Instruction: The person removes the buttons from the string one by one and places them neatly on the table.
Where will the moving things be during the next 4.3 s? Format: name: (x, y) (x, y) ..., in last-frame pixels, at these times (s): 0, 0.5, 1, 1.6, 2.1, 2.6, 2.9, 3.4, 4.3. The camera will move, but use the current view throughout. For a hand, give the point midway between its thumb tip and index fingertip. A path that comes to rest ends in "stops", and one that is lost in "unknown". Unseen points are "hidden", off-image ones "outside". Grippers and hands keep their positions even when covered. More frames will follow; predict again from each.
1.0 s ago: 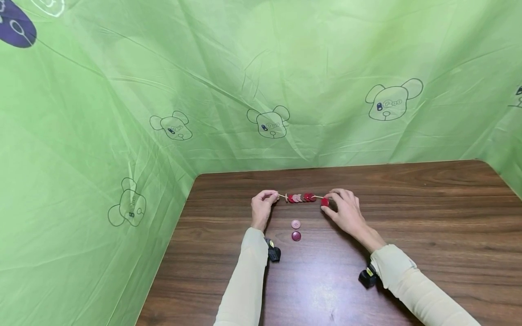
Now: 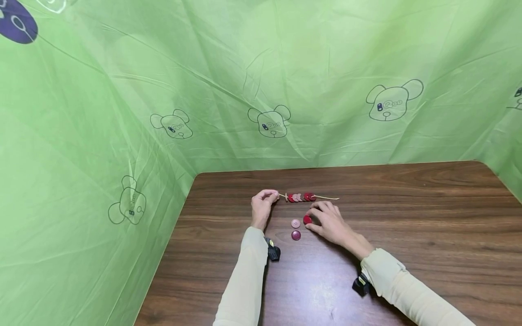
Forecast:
right hand: (306, 222) (305, 224) (304, 224) (309, 210) (311, 199) (311, 198) (311, 198) (313, 198) (318, 198)

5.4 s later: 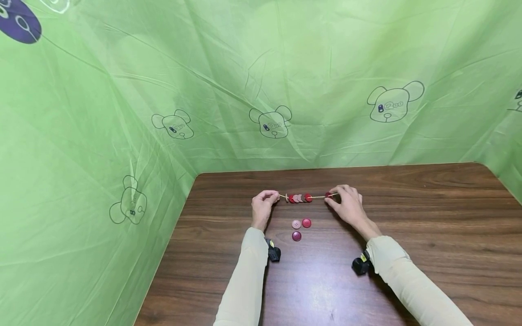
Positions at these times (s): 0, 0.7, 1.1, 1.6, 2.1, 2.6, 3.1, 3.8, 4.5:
dark purple button: (328, 195) (332, 195) (333, 194) (337, 193) (340, 193) (344, 193) (340, 195) (321, 211) (311, 230)
right hand: (328, 197) (332, 197) (334, 196) (337, 196) (341, 195) (344, 194) (340, 197) (320, 214) (309, 232)

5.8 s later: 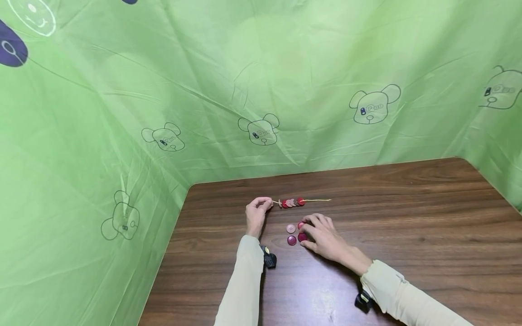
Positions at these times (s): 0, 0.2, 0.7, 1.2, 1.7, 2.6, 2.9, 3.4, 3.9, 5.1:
red button: (300, 201) (300, 201) (300, 201) (300, 201) (301, 201) (307, 200) (309, 200) (315, 198) (319, 199) (328, 197)
right hand: (300, 240) (300, 240) (302, 221) (304, 205) (300, 202) (304, 202) (308, 201) (313, 200) (318, 201) (327, 199)

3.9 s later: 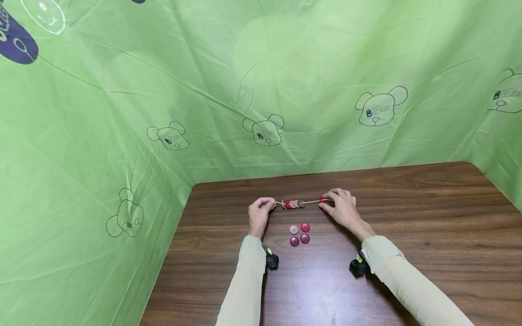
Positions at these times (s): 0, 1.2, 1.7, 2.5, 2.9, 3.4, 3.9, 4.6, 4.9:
red button: (323, 200) (332, 199) (334, 198) (340, 197) (337, 198) (328, 207) (319, 219) (314, 225) (315, 225)
right hand: (322, 202) (331, 201) (333, 200) (339, 198) (337, 200) (327, 209) (318, 221) (315, 227) (315, 227)

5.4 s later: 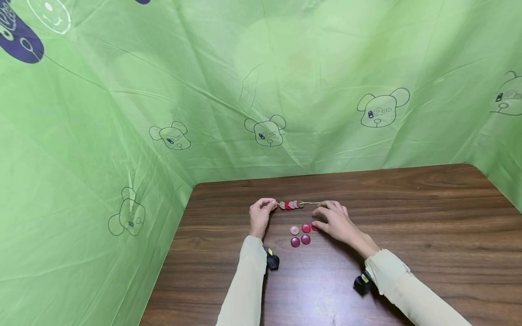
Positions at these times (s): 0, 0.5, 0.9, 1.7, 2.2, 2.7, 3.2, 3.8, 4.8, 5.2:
dark brown button: (301, 205) (301, 205) (301, 205) (305, 203) (309, 203) (314, 202) (319, 201) (324, 201) (333, 198) (336, 198)
right hand: (312, 220) (305, 209) (301, 205) (302, 205) (306, 204) (311, 203) (318, 202) (323, 201) (333, 200) (336, 200)

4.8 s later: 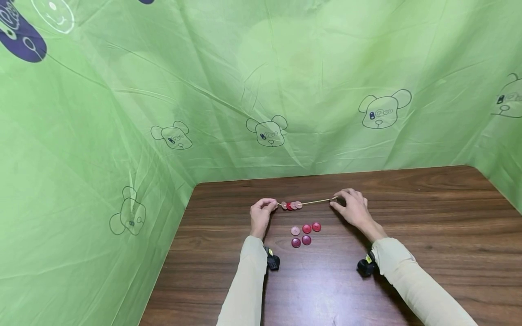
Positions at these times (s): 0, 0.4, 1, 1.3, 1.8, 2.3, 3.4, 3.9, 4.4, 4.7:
dark brown button: (334, 199) (337, 199) (341, 200) (338, 200) (326, 214) (319, 229) (317, 239) stops
right hand: (333, 201) (336, 201) (342, 200) (339, 202) (326, 216) (318, 231) (316, 241) (314, 238) (308, 226) (303, 217)

